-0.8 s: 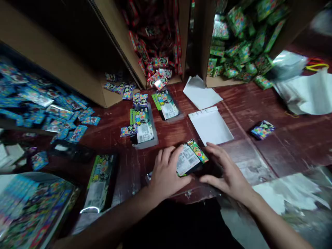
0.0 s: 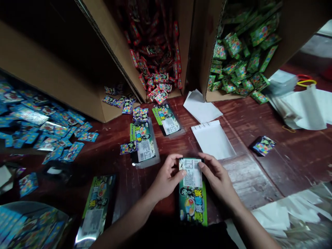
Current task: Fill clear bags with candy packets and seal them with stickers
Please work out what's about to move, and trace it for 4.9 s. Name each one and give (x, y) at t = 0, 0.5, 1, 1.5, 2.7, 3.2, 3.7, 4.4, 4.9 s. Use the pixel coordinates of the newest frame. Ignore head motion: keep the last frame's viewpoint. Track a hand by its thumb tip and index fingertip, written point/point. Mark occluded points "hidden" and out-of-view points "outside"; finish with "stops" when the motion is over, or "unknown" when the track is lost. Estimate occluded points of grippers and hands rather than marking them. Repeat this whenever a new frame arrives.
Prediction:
clear bag with green printed card: (192, 192) (193, 190) (194, 187) (199, 180) (199, 180) (199, 190) (199, 201) (188, 184) (184, 191)
white sticker sheet: (213, 141) (213, 141) (213, 141) (213, 149) (211, 150) (208, 151) stops
left hand: (185, 173)/(182, 160) (188, 160)/(189, 163) (190, 166)/(189, 164) (204, 144)/(203, 143) (200, 146)/(200, 141) (195, 163)/(199, 162) (202, 180)/(197, 170) (181, 193)/(175, 176) (183, 184)/(170, 158)
right hand: (202, 166)/(200, 157) (201, 166)/(198, 165) (204, 166)/(201, 170) (213, 129)/(211, 124) (222, 144)/(223, 125) (205, 164)/(204, 141) (208, 175)/(208, 151) (208, 176)/(218, 151) (220, 122)/(217, 107)

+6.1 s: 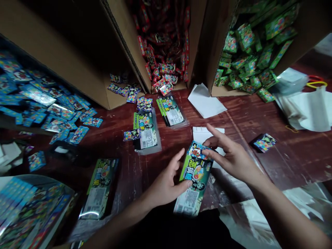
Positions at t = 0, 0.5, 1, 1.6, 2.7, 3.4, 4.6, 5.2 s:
clear bag with green printed card: (192, 181) (187, 177) (189, 182) (193, 185) (189, 189) (194, 195) (165, 179) (131, 177)
blue candy packet: (199, 151) (218, 143) (201, 146) (194, 153) hidden hidden (154, 240) (119, 216)
green candy packet: hidden hidden hidden hidden hidden hidden (153, 139) (112, 151)
left hand: (191, 182)/(183, 150) (186, 173)/(183, 146) (189, 175)/(178, 145) (191, 181)/(179, 146) (179, 161)/(180, 152) (191, 172)/(191, 167) outside (117, 243)/(124, 242)
right hand: (207, 152)/(209, 125) (222, 140)/(232, 108) (207, 150)/(216, 125) (207, 153)/(210, 128) (204, 169)/(220, 145) (210, 168)/(211, 144) (207, 153)/(192, 145) (123, 167)/(124, 159)

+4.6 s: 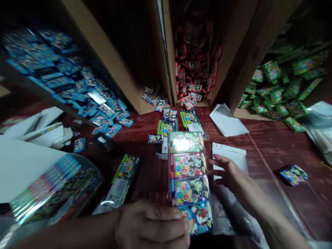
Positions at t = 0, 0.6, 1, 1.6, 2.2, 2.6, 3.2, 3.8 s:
clear bag with green printed card: (189, 181) (150, 175) (62, 198) hidden hidden hidden hidden hidden
clear bag with green printed card: hidden hidden hidden (167, 140) (171, 179) (165, 185) (170, 179) (163, 177)
blue candy packet: (193, 218) (155, 201) hidden hidden hidden hidden hidden hidden
green candy packet: (186, 142) (145, 147) hidden hidden hidden hidden hidden hidden
blue candy packet: (125, 122) (125, 122) (125, 122) (125, 122) (125, 122) (125, 122) (125, 122) (132, 119)
left hand: (174, 242)/(193, 239) (141, 228)/(145, 230) (73, 157)/(84, 149) (142, 161)/(145, 160) (176, 176)/(182, 171) (171, 187)/(175, 173) (138, 151)/(135, 137) (132, 120)/(136, 114)
right hand: (232, 166)/(215, 157) (159, 160)/(156, 155) (148, 173)/(150, 170) (177, 163)/(173, 160) (182, 159)/(181, 150) (179, 170)/(180, 170) (175, 167)/(177, 163) (156, 150)/(146, 139)

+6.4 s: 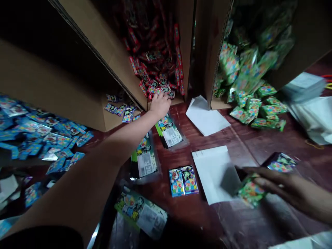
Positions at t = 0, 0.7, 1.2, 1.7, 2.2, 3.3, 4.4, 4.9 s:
clear bag with green printed card: (141, 211) (141, 211) (141, 211) (141, 211) (141, 211) (149, 211) (160, 238) (168, 234)
blue candy packet: (176, 183) (176, 183) (176, 183) (179, 182) (181, 182) (194, 224) (195, 225) hidden
purple candy packet: (189, 180) (189, 180) (189, 180) (191, 181) (193, 182) (210, 235) hidden (206, 232)
green candy packet: (248, 130) (229, 184) (253, 188) (222, 184) (225, 175) (245, 224) (247, 221) (247, 221)
red candy packet: (161, 95) (182, 127) (208, 169) (211, 185) (209, 181) hidden (228, 219) (228, 219)
left hand: (169, 105)/(171, 103) (176, 119)/(179, 115) (215, 159)/(210, 150) (217, 182)/(216, 168) (189, 198)/(189, 167) (151, 247)/(170, 213) outside/(172, 217) outside/(183, 217)

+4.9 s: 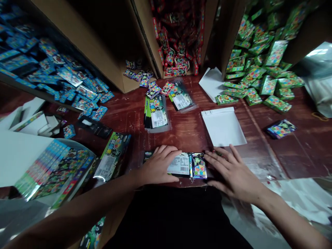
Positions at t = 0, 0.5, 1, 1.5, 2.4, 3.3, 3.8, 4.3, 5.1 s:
clear bag with green printed card: (169, 164) (169, 163) (172, 162) (177, 158) (177, 157) (177, 155) (182, 146) (191, 157) (202, 151)
green candy packet: (234, 165) (234, 165) (234, 165) hidden hidden (205, 161) (197, 134) hidden hidden
red candy packet: (219, 155) (219, 153) (220, 152) (211, 167) (203, 163) hidden hidden hidden hidden
left hand: (178, 180)/(183, 153) (178, 179)/(183, 152) (181, 178)/(186, 151) (184, 174)/(189, 149) (188, 175)/(191, 148) (186, 174)/(190, 144) (196, 155)/(184, 124) (186, 140)/(186, 136) (200, 133)/(200, 134)
right hand: (208, 180)/(202, 157) (207, 175)/(200, 159) (203, 177)/(201, 152) (213, 180)/(209, 161) (202, 176)/(200, 157) (211, 177)/(207, 148) (205, 154)/(211, 128) (204, 144)/(204, 134) (214, 135)/(213, 140)

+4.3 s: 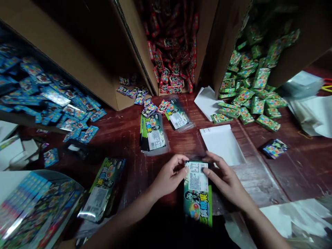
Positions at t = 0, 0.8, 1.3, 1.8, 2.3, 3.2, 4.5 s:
clear bag with green printed card: (198, 193) (206, 188) (210, 187) (205, 175) (199, 170) (203, 186) (192, 188)
left hand: (189, 169)/(188, 162) (203, 160)/(203, 160) (210, 165)/(209, 164) (209, 159)/(210, 160) (210, 156)/(209, 157) (202, 167)/(201, 163) (183, 175)/(179, 156)
right hand: (208, 172)/(207, 159) (217, 162)/(216, 166) (224, 165)/(224, 168) (222, 139)/(215, 138) (209, 125)/(209, 128) (205, 160)/(192, 141) (201, 170)/(222, 152)

